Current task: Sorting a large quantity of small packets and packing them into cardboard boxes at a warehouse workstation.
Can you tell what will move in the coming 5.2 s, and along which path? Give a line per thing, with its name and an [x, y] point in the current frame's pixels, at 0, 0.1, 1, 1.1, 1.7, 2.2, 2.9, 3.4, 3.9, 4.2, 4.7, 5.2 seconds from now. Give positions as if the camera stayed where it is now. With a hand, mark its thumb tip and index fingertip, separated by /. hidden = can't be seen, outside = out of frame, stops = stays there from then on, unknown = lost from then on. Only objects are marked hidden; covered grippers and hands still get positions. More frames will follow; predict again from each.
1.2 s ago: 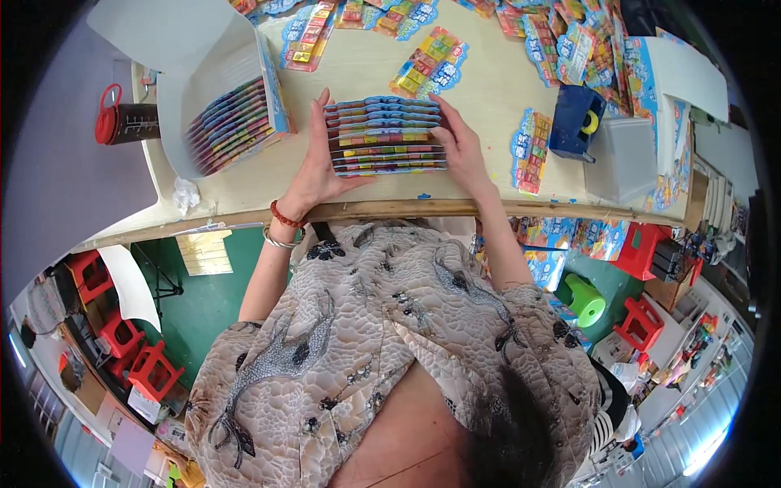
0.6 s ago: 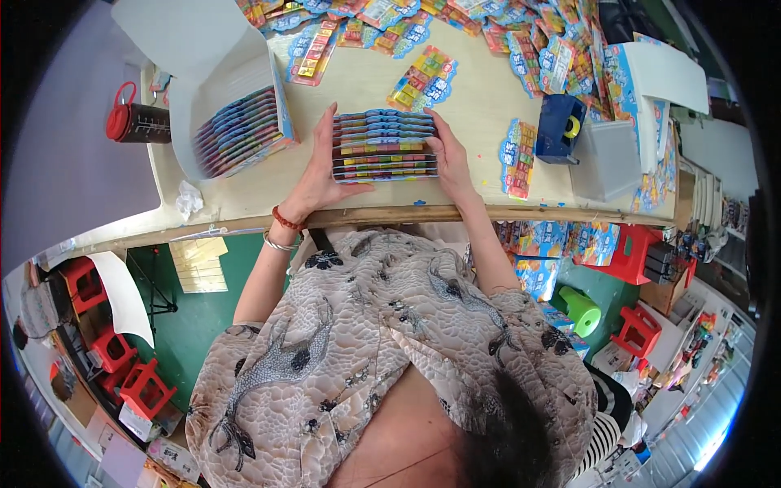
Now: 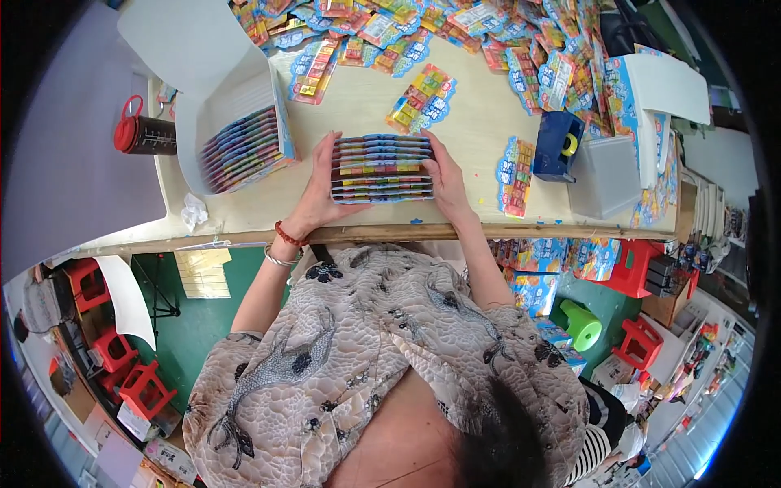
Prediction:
stack of colorful candy packets: [382, 168] [380, 173] [381, 173] [379, 174] [378, 165] [381, 179] [227, 94] [228, 104] [239, 102] [229, 106] [362, 104] [414, 108]
open cardboard box with white lid: [237, 134] [237, 134] [237, 134] [237, 134] [237, 134] [237, 134] [237, 134] [237, 134] [237, 134] [237, 134] [341, 141] [388, 127]
left hand: [370, 205]/[333, 133] [368, 205]/[335, 134] [371, 203]/[347, 143] [371, 203]/[347, 142] [373, 198]/[340, 125] [363, 203]/[354, 143] [224, 124]/[198, 74] [232, 127]/[212, 76] [231, 115]/[216, 88] [212, 116]/[189, 97] [286, 111]/[290, 102] [328, 105]/[328, 82]
right hand: [425, 157]/[423, 132] [423, 161]/[419, 138] [402, 81]/[408, 57] [395, 96]/[394, 74] [419, 198]/[400, 129] [420, 202]/[406, 140] [272, 101]/[244, 52] [239, 112]/[223, 74] [232, 103]/[234, 66] [242, 85]/[247, 52] [407, 130]/[437, 94] [451, 77]/[453, 52]

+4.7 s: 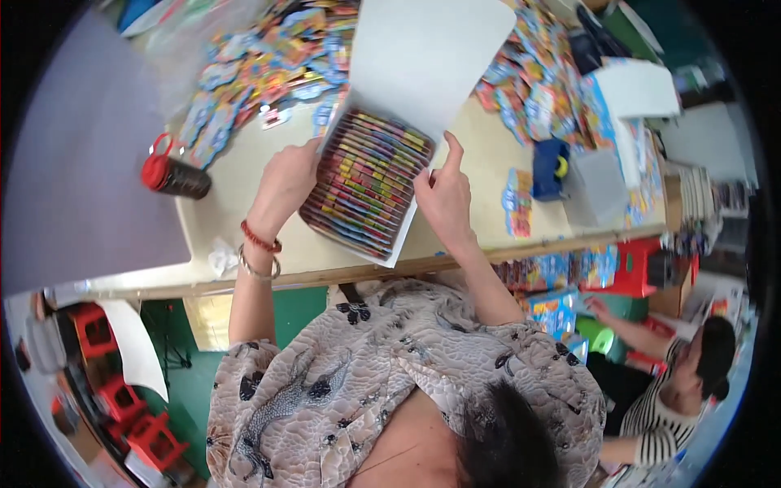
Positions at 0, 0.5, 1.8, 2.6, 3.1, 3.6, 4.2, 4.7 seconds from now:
stack of colorful candy packets: [382, 149] [428, 150] [430, 151] [432, 146] [436, 140] [432, 132] [441, 130] [442, 128]
open cardboard box with white lid: [367, 183] [409, 168] [414, 171] [413, 165] [430, 168] [422, 156] [435, 156] [436, 155]
left hand: [312, 156]/[315, 148] [349, 151]/[347, 130] [387, 203]/[379, 163] [403, 238]/[411, 208] [440, 208]/[443, 175] [396, 93]/[396, 75] [418, 90]/[414, 79] [419, 84]/[419, 75]
right hand: [422, 170]/[445, 136] [457, 120]/[457, 98] [451, 157]/[452, 146] [440, 195]/[486, 168] [478, 136]/[480, 135] [474, 123]/[474, 122] [480, 113]/[483, 97] [479, 110]/[481, 99]

